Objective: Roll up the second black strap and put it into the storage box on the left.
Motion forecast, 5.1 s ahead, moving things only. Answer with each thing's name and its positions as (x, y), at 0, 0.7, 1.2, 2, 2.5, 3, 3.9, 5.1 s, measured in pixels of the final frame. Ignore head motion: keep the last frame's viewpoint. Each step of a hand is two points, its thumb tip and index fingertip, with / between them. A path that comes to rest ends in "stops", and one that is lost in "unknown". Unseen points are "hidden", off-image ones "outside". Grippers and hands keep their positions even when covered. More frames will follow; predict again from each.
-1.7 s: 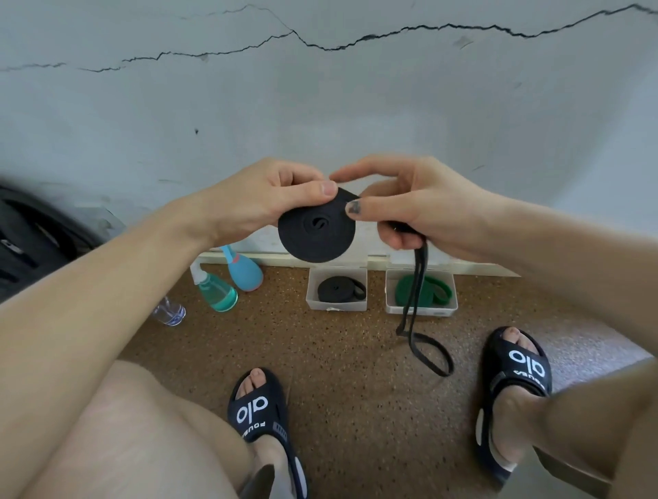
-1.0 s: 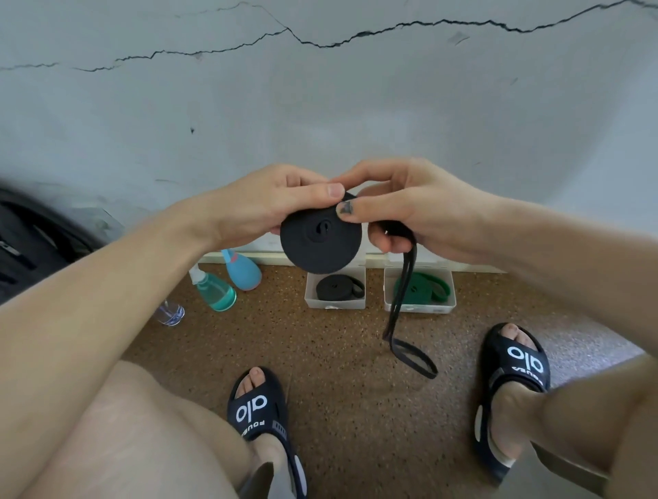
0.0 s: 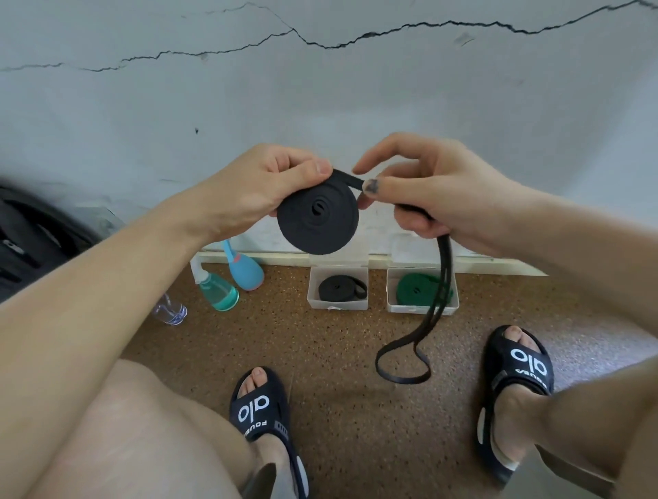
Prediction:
black rubber strap: (319, 213) (311, 209) (325, 233) (331, 235) (332, 206) (315, 210) (336, 199) (314, 221)
left hand: (329, 164)/(339, 193) (329, 159)/(334, 193) (354, 193)/(342, 221) (353, 192)/(343, 223) (343, 157)/(347, 187) (334, 163)/(332, 189) (335, 146)/(349, 180) (335, 163)/(329, 196)
right hand: (369, 187)/(362, 176) (374, 185)/(368, 175) (350, 212)/(347, 198) (354, 209)/(347, 198) (362, 200)/(379, 182) (379, 175)/(370, 174) (368, 184)/(376, 175) (376, 180)/(368, 175)

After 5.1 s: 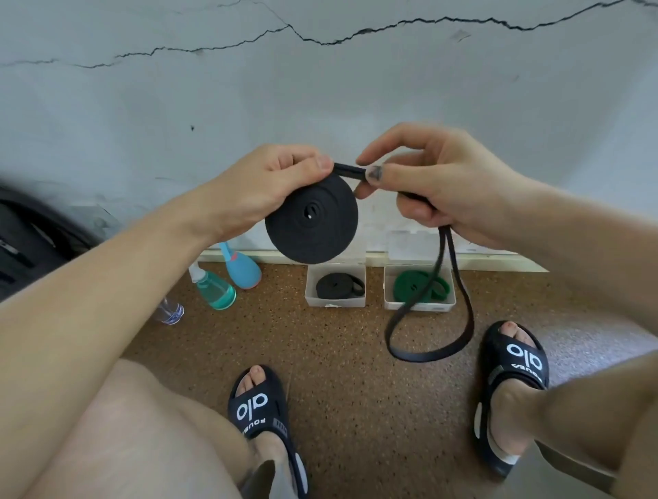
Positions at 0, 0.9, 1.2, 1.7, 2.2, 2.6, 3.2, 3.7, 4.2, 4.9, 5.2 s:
black rubber strap: (311, 217) (323, 189) (318, 236) (325, 180) (303, 190) (328, 191) (316, 199) (315, 237) (308, 200) (301, 212) (314, 195)
left hand: (332, 159)/(327, 192) (323, 125)/(325, 164) (357, 178)/(347, 209) (325, 118)/(340, 152) (320, 141)/(328, 157) (338, 150)/(351, 166) (334, 137)/(347, 171) (347, 173)/(339, 205) (314, 139)/(329, 168) (327, 157)/(320, 181) (322, 138)/(330, 165)
right hand: (373, 176)/(365, 171) (367, 169)/(366, 157) (351, 210)/(344, 193) (363, 175)/(373, 158) (387, 158)/(379, 144) (373, 173)/(382, 163) (370, 155)/(354, 150) (349, 212)/(335, 185) (359, 182)/(349, 167) (370, 173)/(363, 176) (355, 190)/(356, 165)

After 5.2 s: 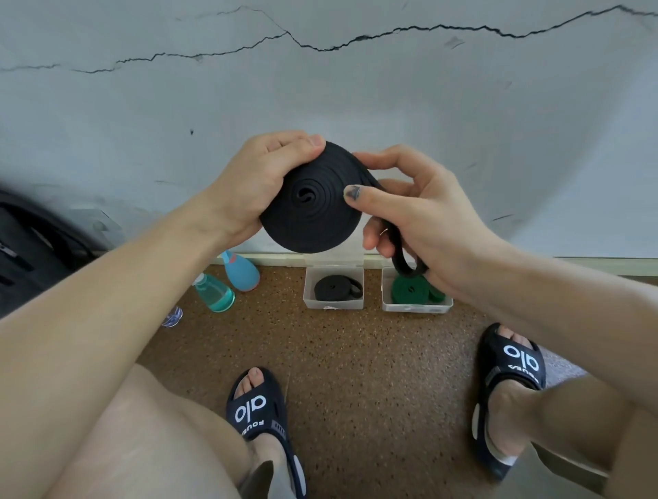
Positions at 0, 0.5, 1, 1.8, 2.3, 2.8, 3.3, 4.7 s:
black rubber strap: (311, 198) (320, 223) (311, 178) (338, 168) (317, 223) (321, 236) (334, 272) (336, 283)
left hand: (319, 142)/(327, 168) (334, 172)/(333, 193) (304, 116)/(313, 143) (314, 133)/(337, 152) (320, 164)/(332, 195) (312, 195)/(328, 210) (332, 256)/(330, 255) (330, 298)/(329, 283)
right hand: (351, 193)/(352, 169) (362, 193)/(350, 177) (382, 164)/(362, 155) (377, 144)/(362, 136) (335, 183)/(330, 171) (329, 200)/(328, 206) (348, 252)/(347, 257) (350, 273)/(350, 277)

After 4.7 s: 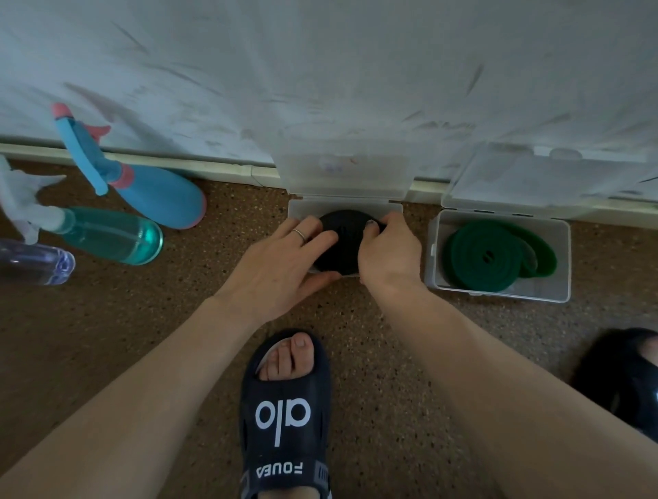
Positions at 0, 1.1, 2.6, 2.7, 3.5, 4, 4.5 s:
left hand: (334, 274)/(332, 239) (343, 263)/(352, 232) (340, 265)/(347, 235) (339, 265)/(347, 235) (341, 274)/(343, 246) (345, 276)/(350, 241) (338, 251)/(352, 225)
right hand: (374, 219)/(373, 224) (365, 226)/(374, 235) (364, 229)/(372, 230) (363, 229)/(374, 230) (368, 234)/(383, 219) (387, 239)/(378, 228) (418, 171)/(421, 150)

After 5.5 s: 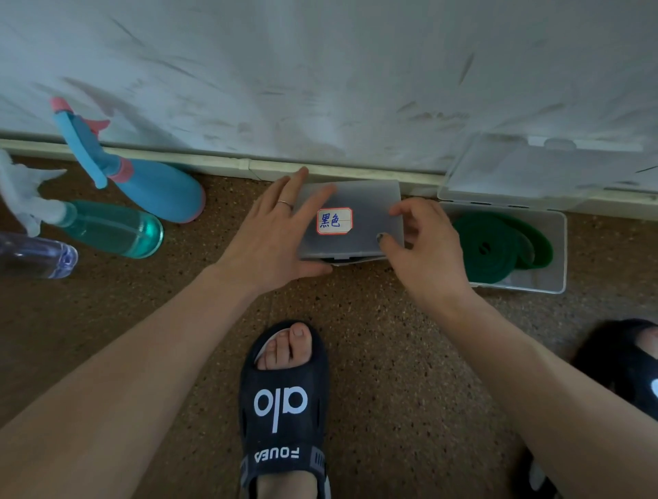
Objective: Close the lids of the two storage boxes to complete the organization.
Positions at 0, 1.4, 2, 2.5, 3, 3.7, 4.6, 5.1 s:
clear lidded box for black straps: (347, 221) (338, 218) stops
left hand: (328, 272)/(328, 182) (322, 241)/(323, 185) (318, 230)/(313, 189) (320, 228)/(312, 187) (321, 229)/(312, 187) (302, 258)/(301, 195) (323, 234)/(327, 188) (329, 231)/(330, 188)
right hand: (381, 234)/(388, 210) (351, 237)/(362, 210) (351, 235)/(360, 211) (356, 233)/(360, 212) (371, 250)/(364, 201) (373, 255)/(353, 203) stops

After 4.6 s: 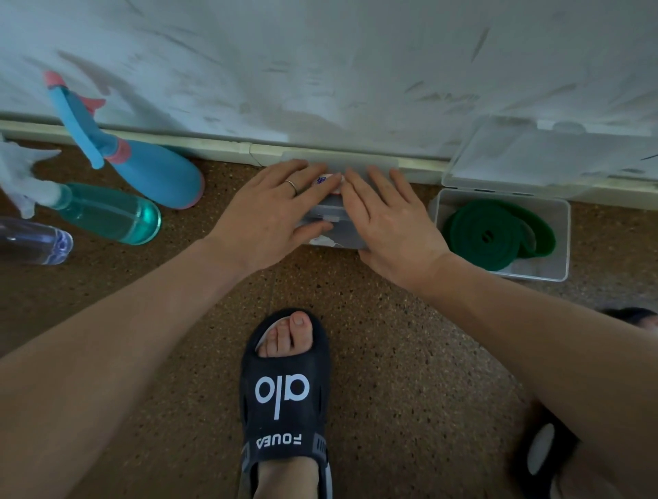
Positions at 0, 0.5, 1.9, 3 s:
clear lidded box for green straps: (503, 235) (503, 235) (503, 235) (484, 215)
left hand: (326, 220)/(330, 173) (332, 216)/(333, 174) (313, 239)/(321, 168) (437, 252)/(453, 213)
right hand: (373, 242)/(354, 184) (375, 240)/(354, 184) (359, 234)/(344, 183) (503, 235)/(560, 193)

